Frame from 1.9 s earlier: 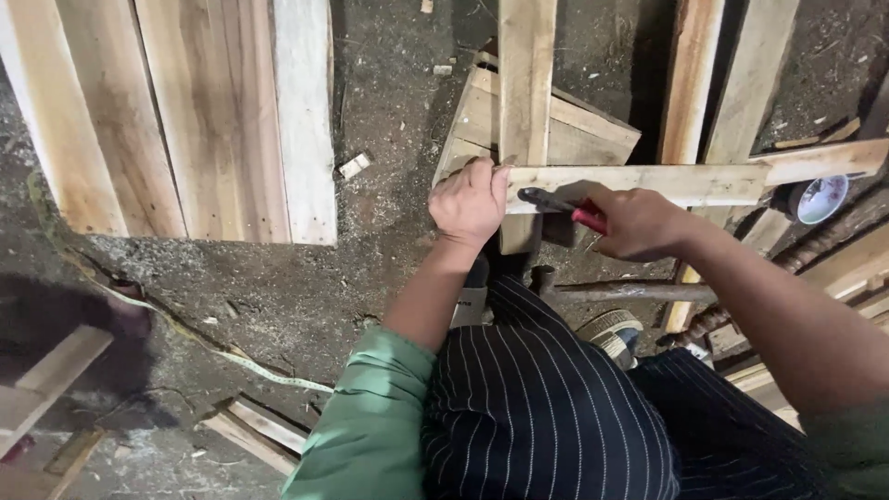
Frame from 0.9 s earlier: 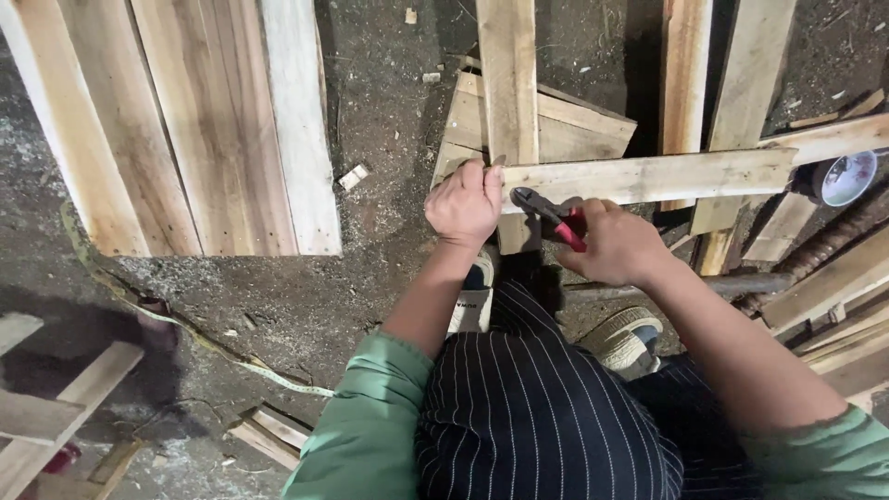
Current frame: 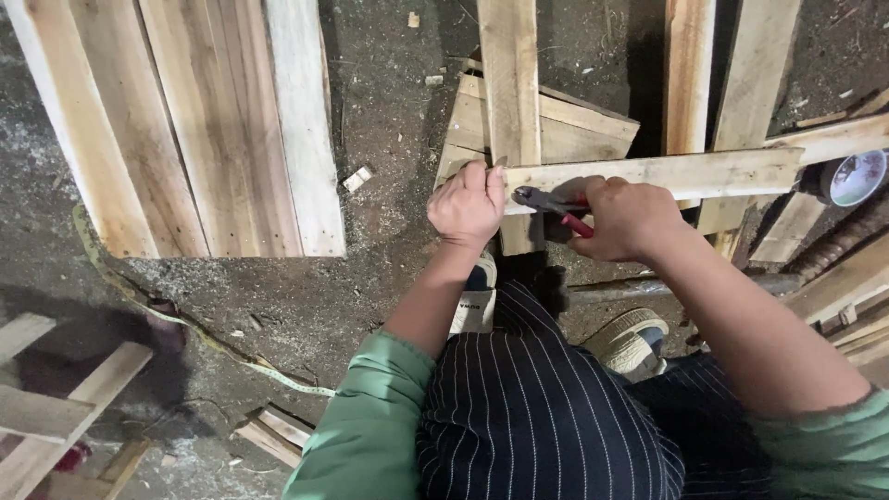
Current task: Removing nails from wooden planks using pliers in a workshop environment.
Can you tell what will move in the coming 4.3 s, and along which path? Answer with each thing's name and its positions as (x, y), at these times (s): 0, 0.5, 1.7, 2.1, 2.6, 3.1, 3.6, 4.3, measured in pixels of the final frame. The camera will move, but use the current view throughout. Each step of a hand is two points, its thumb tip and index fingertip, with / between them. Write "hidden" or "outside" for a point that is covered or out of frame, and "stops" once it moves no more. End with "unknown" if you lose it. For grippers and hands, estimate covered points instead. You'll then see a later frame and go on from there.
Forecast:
red-handled pliers: (558, 210) (559, 202) (550, 222) (549, 218) (543, 225) (541, 241) (640, 271) (555, 251)
short pale wooden plank: (632, 175) (652, 176) (637, 184) (636, 183) (630, 183) (648, 200) (638, 215) (638, 212)
left hand: (498, 173)/(482, 171) (502, 167)/(483, 177) (500, 160)/(485, 169) (505, 159)/(485, 169) (500, 153)/(478, 156) stops
right hand: (572, 247)/(595, 205) (589, 218)/(595, 182) (553, 251)/(565, 244) (553, 249)/(569, 233) (532, 281)/(561, 261) (527, 273)/(529, 268) (636, 304)/(606, 288) (546, 288)/(563, 280)

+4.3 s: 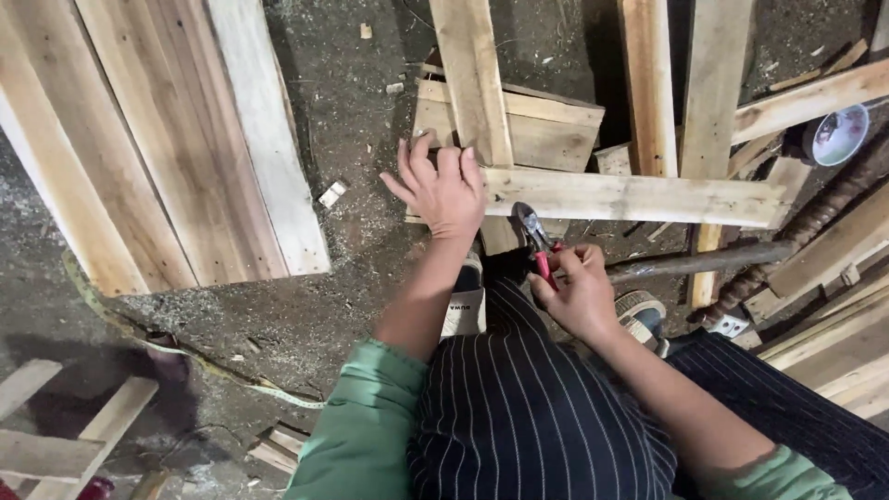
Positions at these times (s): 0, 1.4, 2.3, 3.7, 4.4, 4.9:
red-handled pliers: (539, 243) (522, 230) (525, 224) (532, 228) (524, 227) (520, 235)
short pale wooden plank: (611, 197) (611, 101) (585, 78) (592, 66) (595, 80) (629, 74)
left hand: (469, 149)/(457, 162) (462, 174)/(451, 187) (473, 189)/(473, 217) (476, 163)/(468, 180) (484, 168)/(460, 176) (480, 165)/(461, 177)
right hand: (534, 281)/(550, 271) (513, 272)/(530, 261) (528, 274)/(557, 247) (536, 256)/(550, 246) (512, 269)/(552, 258) (508, 265)/(515, 266)

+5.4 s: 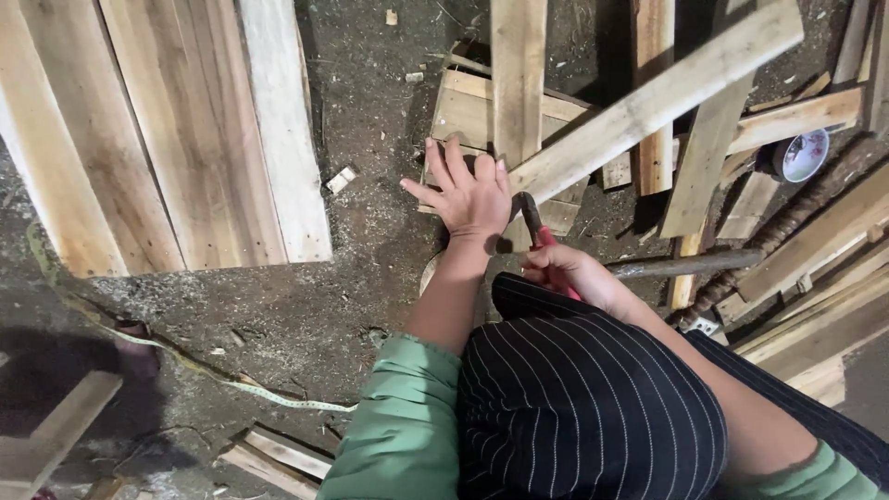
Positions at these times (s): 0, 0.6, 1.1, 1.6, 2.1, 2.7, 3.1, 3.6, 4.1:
red-handled pliers: (542, 236) (550, 244) (592, 220) (627, 242) (606, 258) (616, 233) (623, 242) (618, 221) (642, 230)
short pale wooden plank: (645, 111) (644, 128) (644, 128) (644, 128) (644, 132) (428, 170) (478, 211) (469, 239) (555, 297)
left hand: (498, 156)/(483, 168) (491, 223)/(478, 233) (360, 328)/(352, 307) (765, 208)/(714, 183) (677, 153)/(710, 90) (452, 165)/(369, 160) (507, 237)/(487, 192) (510, 270)/(482, 240) (608, 326)/(588, 306)
right hand: (533, 252)/(518, 254) (537, 267)/(537, 271) (608, 268)/(614, 237) (640, 278)/(645, 247) (611, 268)/(624, 253) (615, 279)/(632, 251) (624, 284)/(643, 250) (623, 254)/(636, 217) (633, 254)/(647, 251)

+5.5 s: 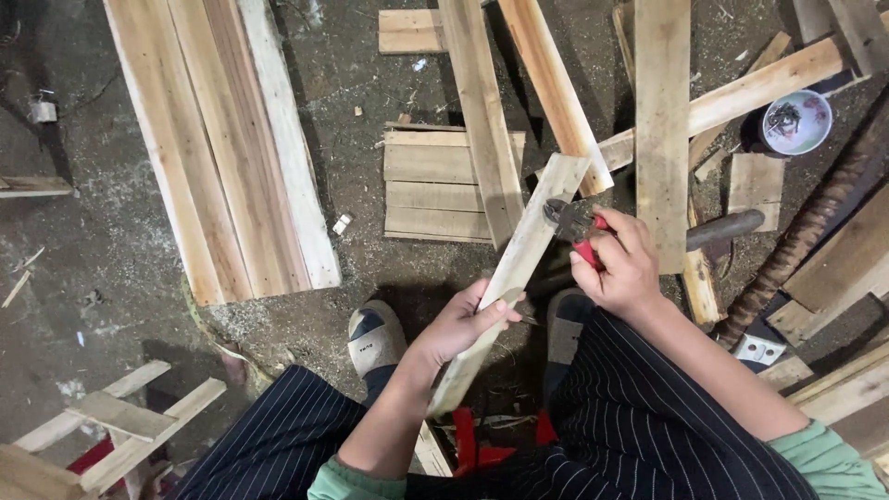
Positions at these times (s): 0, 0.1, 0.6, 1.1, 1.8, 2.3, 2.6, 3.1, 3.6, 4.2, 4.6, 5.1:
red-handled pliers: (579, 228) (578, 231) (608, 244) (634, 252) (614, 247) (615, 236) (609, 234) (606, 234) (610, 232) stops
short pale wooden plank: (508, 283) (506, 287) (524, 302) (535, 315) (520, 292) (525, 278) (525, 275) (527, 279) (534, 279) (530, 283) (537, 289) (539, 285)
left hand: (507, 304)/(514, 287) (507, 303)/(516, 288) (529, 322)/(533, 312) (540, 329)/(538, 321) (530, 304)/(529, 308) (535, 293)/(535, 299) (534, 291)/(533, 297) (539, 290)/(537, 297) (548, 294)/(550, 304) (540, 297)/(540, 302) (551, 305)/(549, 313) (551, 302)/(546, 307)
right hand: (575, 250)/(591, 248) (575, 252)/(593, 251) (605, 260)/(624, 268) (626, 272)/(644, 275) (604, 263)/(623, 265) (601, 255)/(622, 253) (593, 252)/(613, 249) (589, 252)/(610, 249) (594, 250)/(615, 246) (599, 253)/(618, 250) (607, 248)/(639, 236) (614, 255)/(631, 227)

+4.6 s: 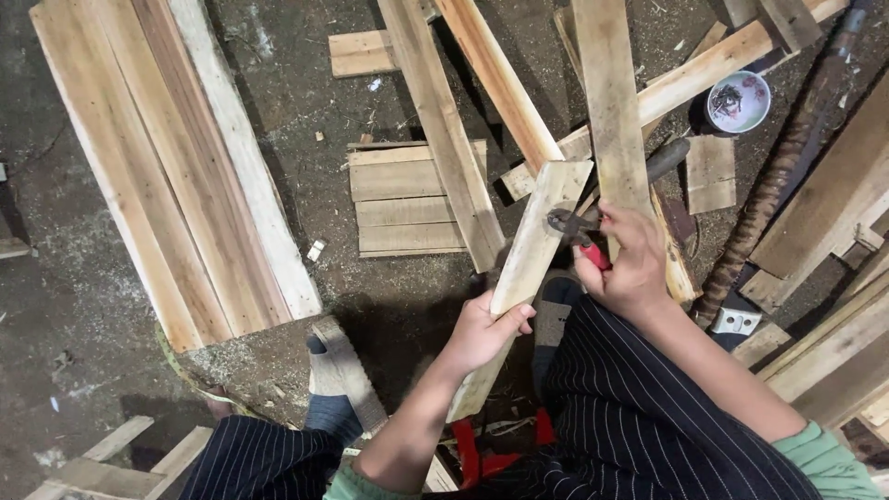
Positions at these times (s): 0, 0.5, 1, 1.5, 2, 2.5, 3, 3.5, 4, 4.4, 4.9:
red-handled pliers: (583, 233) (581, 230) (573, 241) (562, 241) (552, 251) (565, 250) (589, 239) (583, 262) (599, 243) (571, 263) (604, 229)
short pale wooden plank: (513, 292) (514, 288) (506, 292) (499, 279) (497, 275) (497, 281) (497, 284) (483, 262) (506, 287) (474, 253) (504, 279)
left hand: (529, 306)/(529, 313) (528, 302)/(525, 308) (522, 308)/(516, 315) (506, 285)/(501, 259) (497, 289)/(486, 256) (502, 287)/(496, 259) (509, 302)/(509, 284) (456, 294)/(471, 252) (499, 332)/(507, 322) (438, 273)/(454, 242) (491, 329)/(506, 326)
right hand: (575, 243)/(602, 228) (584, 248)/(595, 219) (566, 279)/(568, 240) (548, 275)/(560, 225) (543, 292)/(535, 265) (555, 285)/(545, 262) (585, 248)/(596, 223) (563, 290)/(564, 257) (605, 248)/(618, 216) (558, 298)/(549, 270) (609, 239)/(626, 197)

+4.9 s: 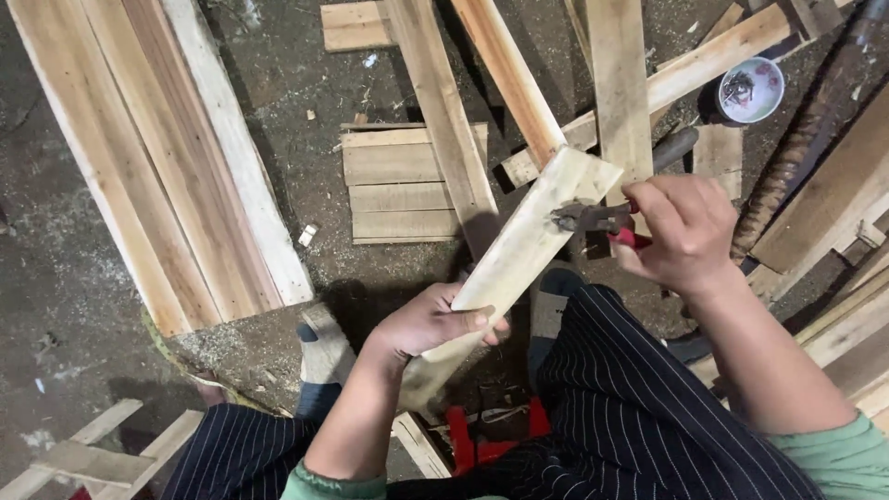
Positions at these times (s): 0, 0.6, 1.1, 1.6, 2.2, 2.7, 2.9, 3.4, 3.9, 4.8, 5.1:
red-handled pliers: (608, 222) (594, 217) (592, 225) (599, 197) (593, 213) (571, 255) (583, 228) (576, 213) (575, 214) (607, 218) (594, 218)
short pale wooden plank: (503, 271) (503, 263) (495, 263) (501, 264) (472, 268) (467, 260) (471, 258) (499, 277) (513, 300) (528, 305) (526, 299)
left hand: (488, 322)/(503, 319) (511, 304)/(509, 291) (491, 292)/(492, 255) (512, 295)/(510, 288) (475, 294)/(473, 260) (470, 279)/(469, 244) (474, 279)/(472, 248) (511, 294)/(509, 286) (528, 307)/(533, 305) (546, 325)/(553, 318) (544, 321)/(548, 306)
right hand: (613, 232)/(633, 189) (584, 238)/(596, 200) (577, 261)/(584, 218) (613, 198)/(621, 178) (604, 219)/(615, 197) (562, 282)/(557, 276) (580, 278)/(584, 242) (571, 250)/(581, 205) (597, 215)/(599, 188) (613, 215)/(640, 190) (607, 215)/(604, 202)

